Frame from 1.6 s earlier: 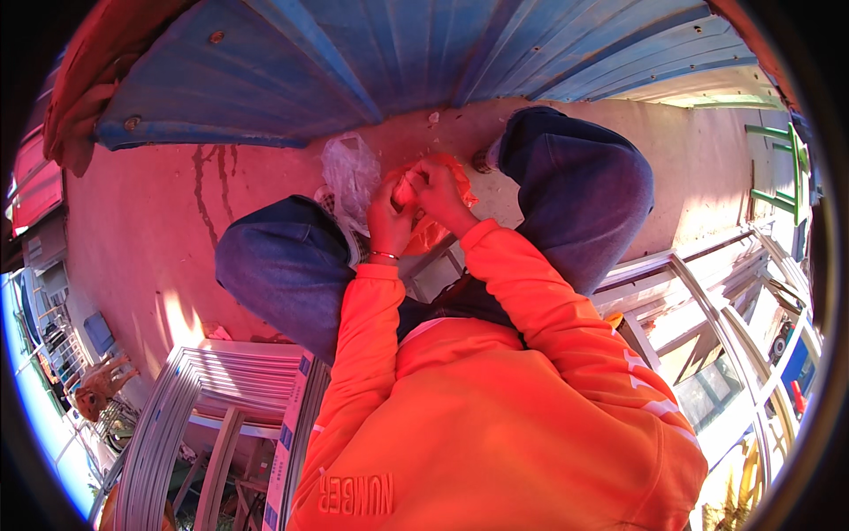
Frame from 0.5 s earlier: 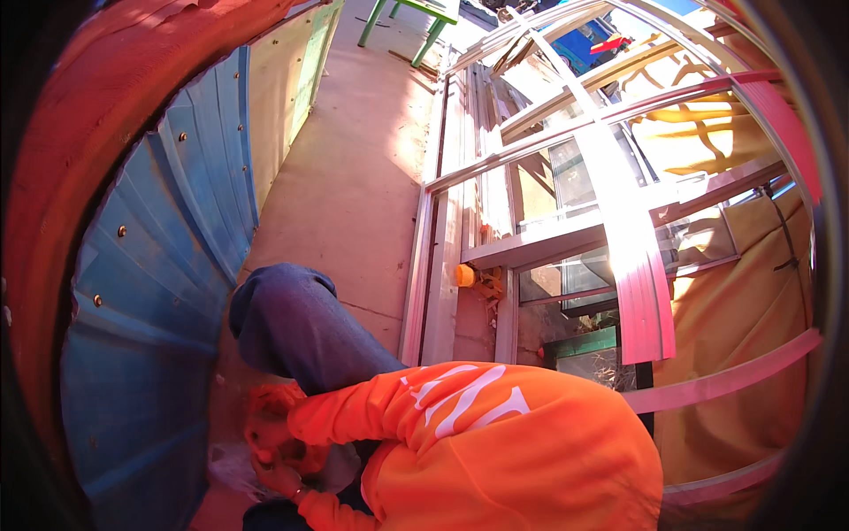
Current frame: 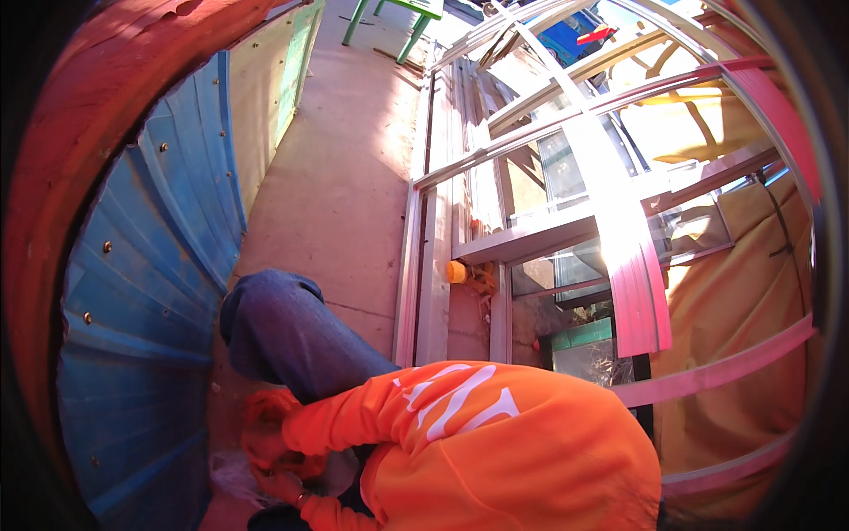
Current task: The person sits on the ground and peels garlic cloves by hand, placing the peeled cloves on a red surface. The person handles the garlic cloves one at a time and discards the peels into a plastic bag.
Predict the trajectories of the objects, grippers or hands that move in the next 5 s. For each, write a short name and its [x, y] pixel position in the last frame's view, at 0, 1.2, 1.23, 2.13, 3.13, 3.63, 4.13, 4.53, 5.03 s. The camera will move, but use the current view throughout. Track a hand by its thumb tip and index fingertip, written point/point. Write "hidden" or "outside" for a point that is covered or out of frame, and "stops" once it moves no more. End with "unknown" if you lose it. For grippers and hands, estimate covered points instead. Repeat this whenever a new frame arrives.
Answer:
right hand: [265, 464]/[247, 449] [267, 435]/[257, 418] [269, 438]/[260, 424] [263, 455]/[246, 446] [261, 458]/[252, 463] [260, 433]/[258, 434] [258, 457]/[251, 453] [256, 454]/[259, 447] [260, 460]/[254, 452]

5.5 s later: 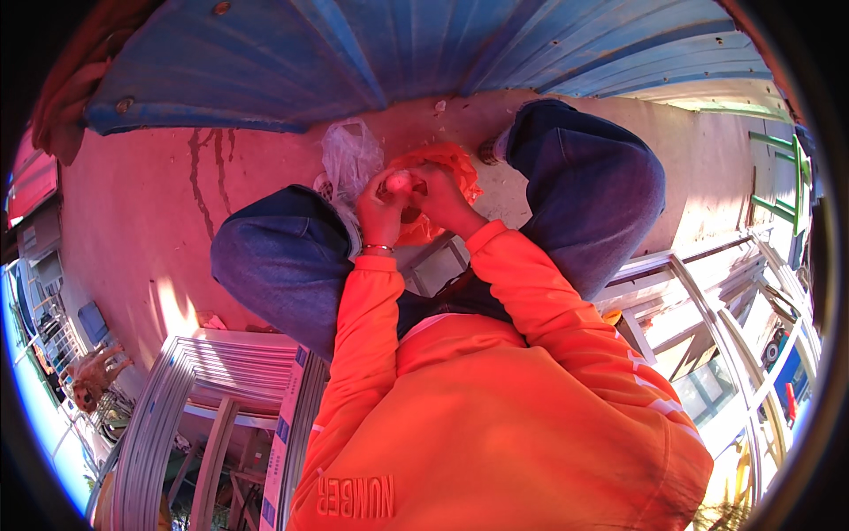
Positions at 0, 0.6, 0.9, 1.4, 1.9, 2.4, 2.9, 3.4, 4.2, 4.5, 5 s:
left hand: [405, 184]/[395, 168] [400, 183]/[389, 170] [402, 179]/[397, 165] [407, 186]/[398, 163] [405, 180]/[395, 159] [394, 172]/[403, 168] [387, 175]/[401, 173] [379, 179]/[388, 173] [386, 168]/[395, 164] [385, 167]/[393, 161] [397, 170]/[395, 181]
right hand: [410, 194]/[404, 177] [398, 183]/[401, 169] [402, 174]/[402, 161] [404, 176]/[408, 161] [407, 169]/[403, 161] [403, 173]/[404, 169] [396, 181]/[403, 174] [399, 180]/[403, 177] [408, 165]/[408, 163] [402, 172]/[404, 168] [397, 200]/[400, 176]

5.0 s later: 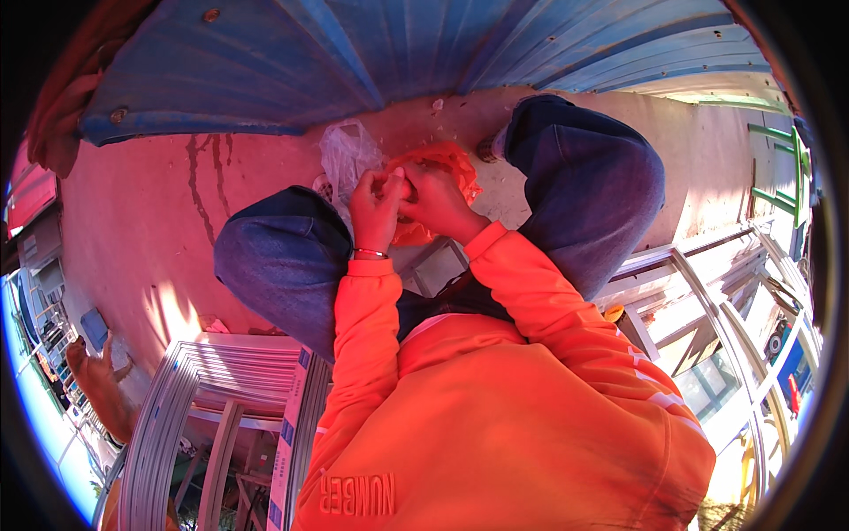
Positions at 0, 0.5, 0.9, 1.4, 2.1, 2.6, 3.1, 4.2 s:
garlic bulb: [401, 187] [393, 189] [395, 191] [397, 193] [396, 196] [397, 200] [399, 198] [381, 176]
left hand: [395, 170]/[394, 182] [375, 167]/[402, 191] [371, 168]/[398, 190] [383, 177]/[392, 190] [382, 179]/[392, 193] [381, 174]/[391, 190] [386, 180]/[395, 190] [388, 178]/[380, 166]
right hand: [396, 201]/[399, 176] [387, 191]/[398, 183] [388, 190]/[398, 189] [397, 178]/[399, 185] [400, 183]/[402, 184] [396, 188]/[396, 187] [401, 194]/[401, 187] [413, 161]/[404, 162]

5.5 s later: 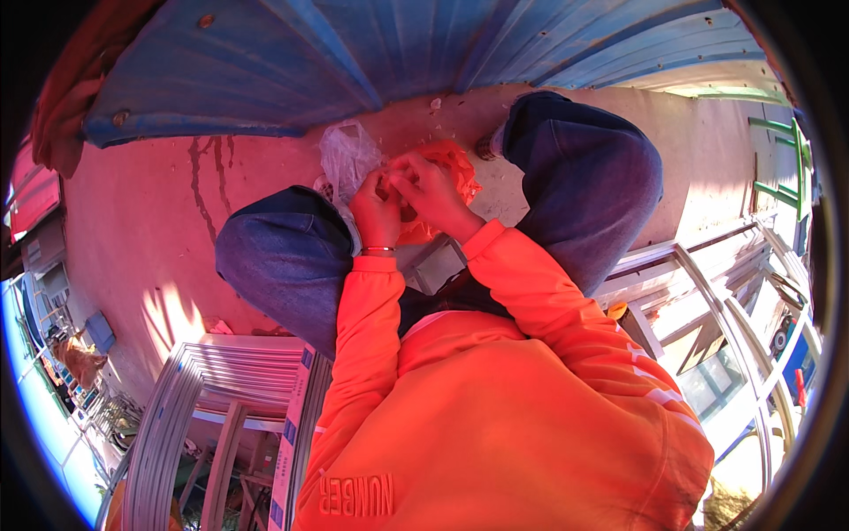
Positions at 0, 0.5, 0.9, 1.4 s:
right hand: [395, 179]/[396, 173] [401, 176]/[405, 173] [411, 155]/[408, 163] [425, 154]/[414, 166]

